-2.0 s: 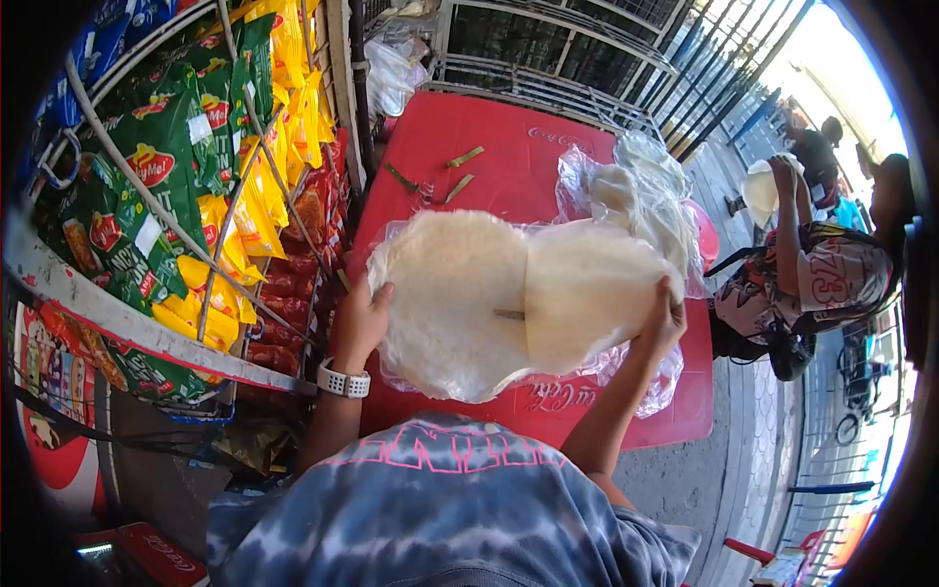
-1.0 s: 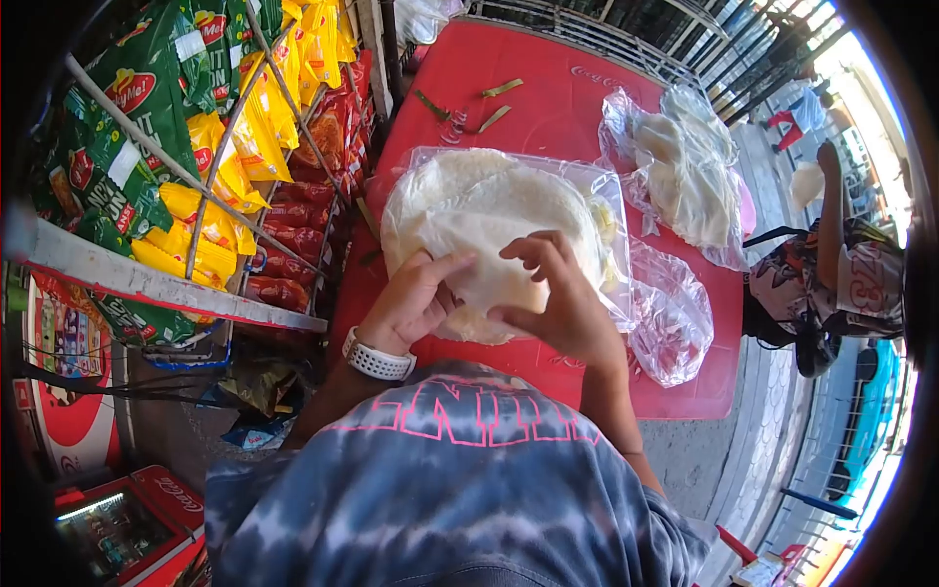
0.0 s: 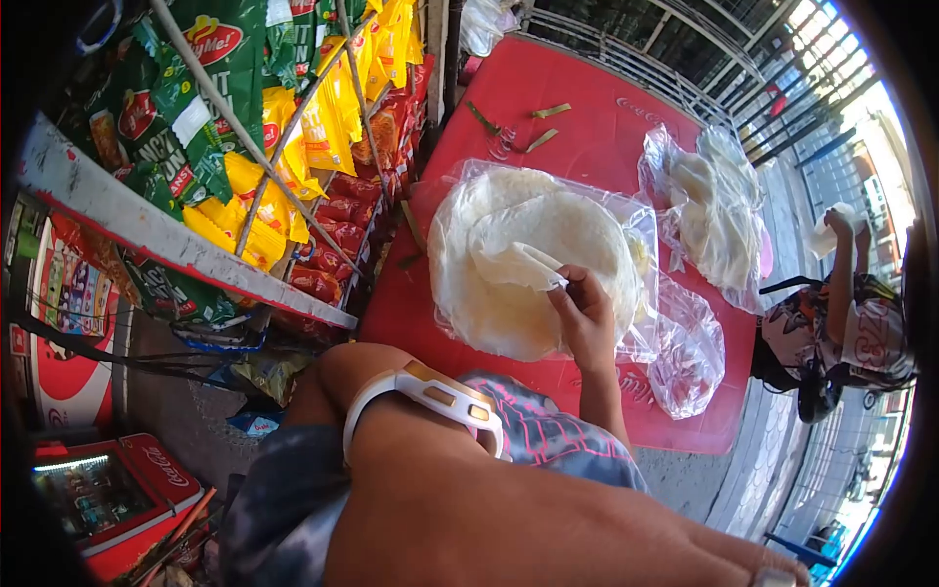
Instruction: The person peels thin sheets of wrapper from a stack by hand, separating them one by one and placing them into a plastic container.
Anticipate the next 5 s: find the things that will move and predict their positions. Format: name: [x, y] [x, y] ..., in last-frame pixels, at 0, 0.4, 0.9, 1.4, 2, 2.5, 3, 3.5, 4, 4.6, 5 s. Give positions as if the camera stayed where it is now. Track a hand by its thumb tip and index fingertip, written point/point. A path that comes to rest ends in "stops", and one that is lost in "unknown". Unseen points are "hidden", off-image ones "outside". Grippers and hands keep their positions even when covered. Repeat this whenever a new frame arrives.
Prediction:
thin round white wrapper sheet: [540, 261] [534, 261] [532, 257] [550, 256] [548, 253] [559, 254] [559, 265] [596, 229] [513, 284] [497, 273] [493, 271]
left hand: outside outside outside outside [535, 309]/[534, 320] [502, 265]/[510, 249] [494, 235]/[509, 228] [581, 233]/[604, 223] [445, 214]/[451, 170] [549, 277]/[538, 271] [526, 269]/[533, 267]
right hand: [552, 291]/[553, 276] [555, 286]/[556, 271] [560, 282]/[558, 271] [601, 255]/[587, 243] [606, 248]/[594, 240] [634, 383]/[625, 381] outside [733, 387]/[724, 370] [600, 269]/[576, 254] [548, 303]/[546, 278] [557, 284]/[552, 269]

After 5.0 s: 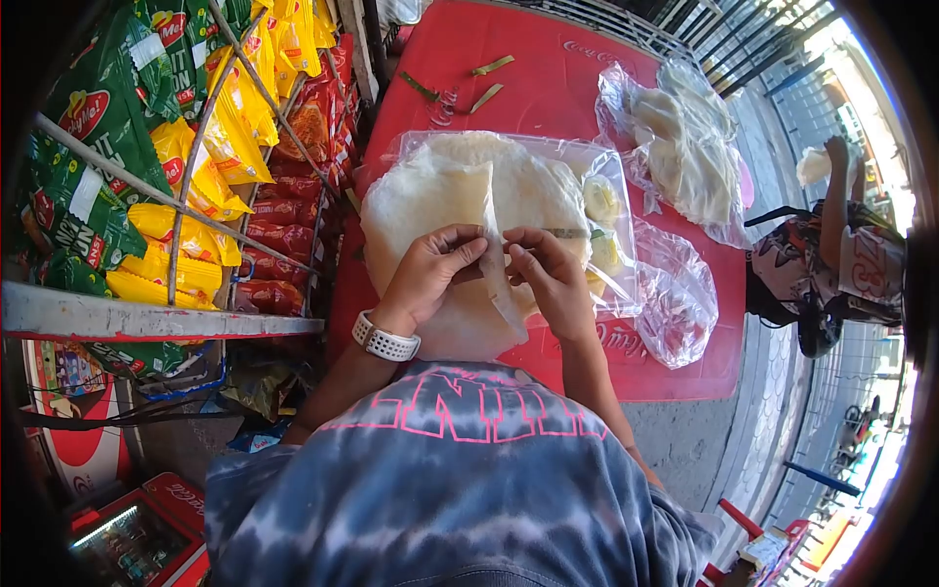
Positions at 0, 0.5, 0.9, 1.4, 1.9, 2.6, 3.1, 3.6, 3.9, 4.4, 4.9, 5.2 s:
thin round white wrapper sheet: [443, 249] [444, 249] [445, 249] [444, 252] [436, 257] [430, 258] [439, 261] [451, 258] [460, 273] [465, 276] [475, 266] [480, 244]
left hand: [478, 241]/[487, 236] [492, 251]/[503, 246] [506, 260]/[516, 254] [469, 212]/[471, 208] [432, 211]/[442, 202] [511, 270]/[497, 237] [506, 262]/[495, 239] [503, 288]/[499, 276] [453, 216]/[450, 188] [458, 236]/[459, 195] [457, 230]/[450, 186] [420, 241]/[411, 214]
right hand: [515, 252]/[508, 236] [513, 251]/[509, 245] [524, 249]/[522, 245] [507, 272]/[506, 269] [479, 320]/[479, 311] [496, 240]/[499, 223] [526, 229]/[513, 221] [510, 208]/[504, 212] [506, 220]/[488, 233] [528, 230]/[505, 223] [523, 200]/[520, 197] [553, 145]/[554, 149]

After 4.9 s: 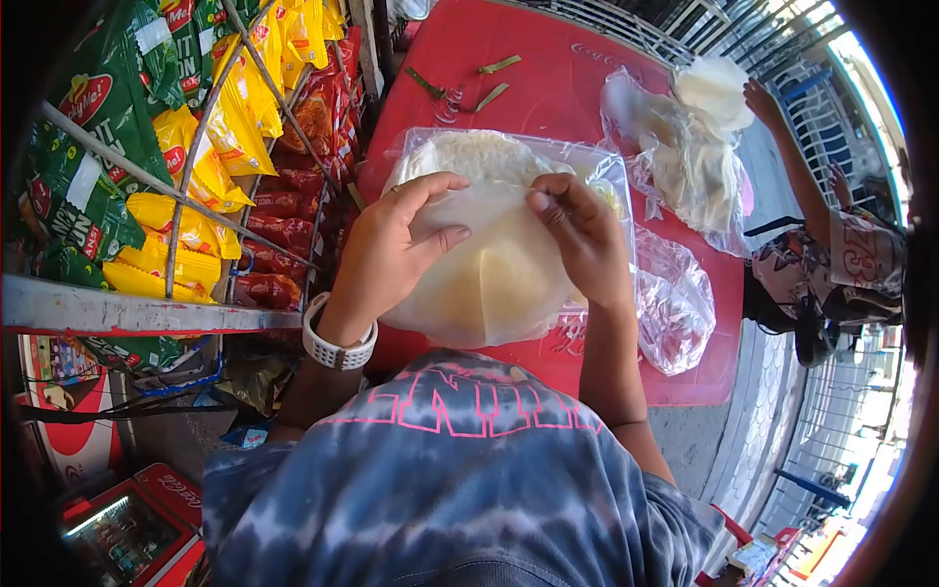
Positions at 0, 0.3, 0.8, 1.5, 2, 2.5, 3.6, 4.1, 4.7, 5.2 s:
thin round white wrapper sheet: [481, 264] [486, 243] [464, 232] [458, 213] [459, 212] [465, 213] [489, 213] [492, 211] [494, 213] [500, 217]
left hand: [464, 228]/[459, 182] [426, 237]/[416, 210] [442, 220]/[441, 205] [482, 247]/[483, 217] [483, 242]/[485, 219] [490, 245]/[484, 231] [491, 260]/[487, 237] [491, 241]/[484, 227] [484, 244]/[484, 241] [499, 260]/[489, 253]
right hand: [531, 200]/[528, 197] [563, 146]/[563, 150] [479, 207]/[478, 195] [518, 221]/[503, 217] [521, 225]/[510, 223] [519, 228]/[500, 229] [521, 233]/[505, 232] [498, 246]/[488, 238] [494, 262]/[494, 254] [511, 251]/[503, 250]

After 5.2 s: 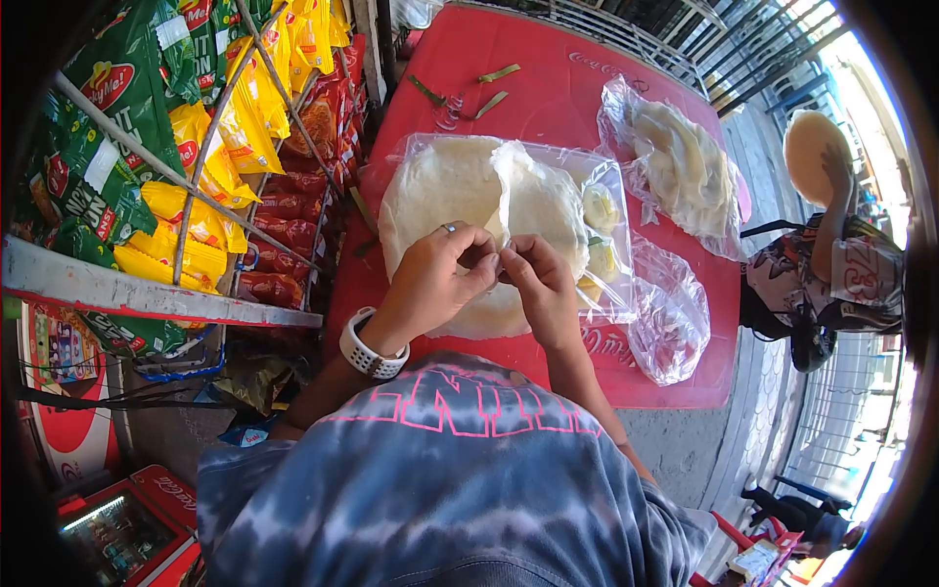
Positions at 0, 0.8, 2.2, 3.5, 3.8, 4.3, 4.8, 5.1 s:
right hand: [507, 252]/[499, 252] [514, 257]/[505, 256] [512, 256]/[504, 249] [508, 258]/[514, 238] [511, 258]/[517, 241] [502, 270]/[512, 256] [512, 267]/[523, 253] [520, 264]/[524, 239]

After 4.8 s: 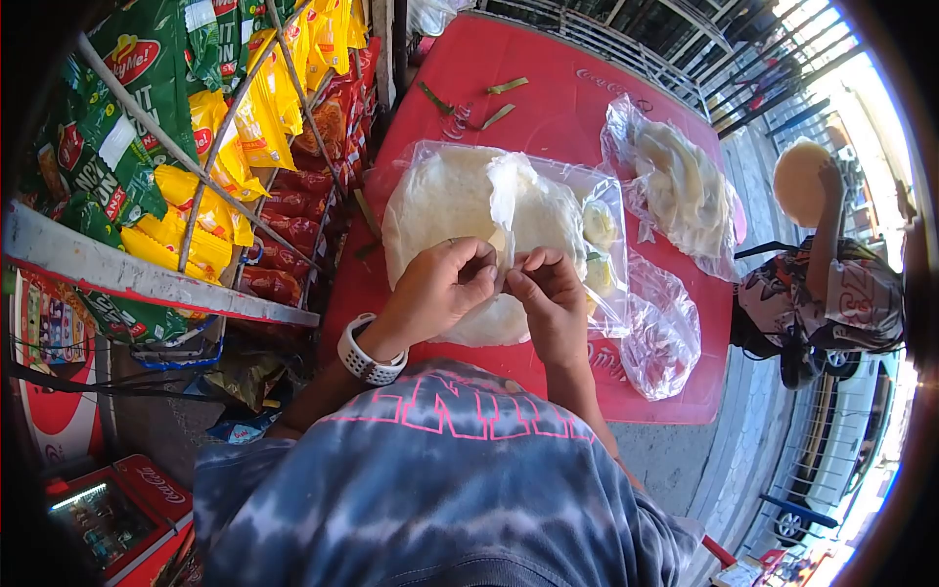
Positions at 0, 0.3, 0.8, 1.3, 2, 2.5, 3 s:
thin round white wrapper sheet: [496, 227] [498, 226] [503, 221] [504, 222] [511, 225] stops
left hand: [491, 272]/[488, 271] [502, 264]/[491, 255] [512, 272]/[509, 251] [505, 252]/[503, 248] [504, 259]/[511, 258] [505, 251]/[509, 254] [503, 250]/[503, 257]
right hand: [514, 277]/[526, 264] [522, 274]/[527, 251] [526, 257]/[518, 250] [506, 267]/[504, 259] [512, 266]/[516, 256] [516, 258]/[523, 247] [515, 265]/[514, 261]

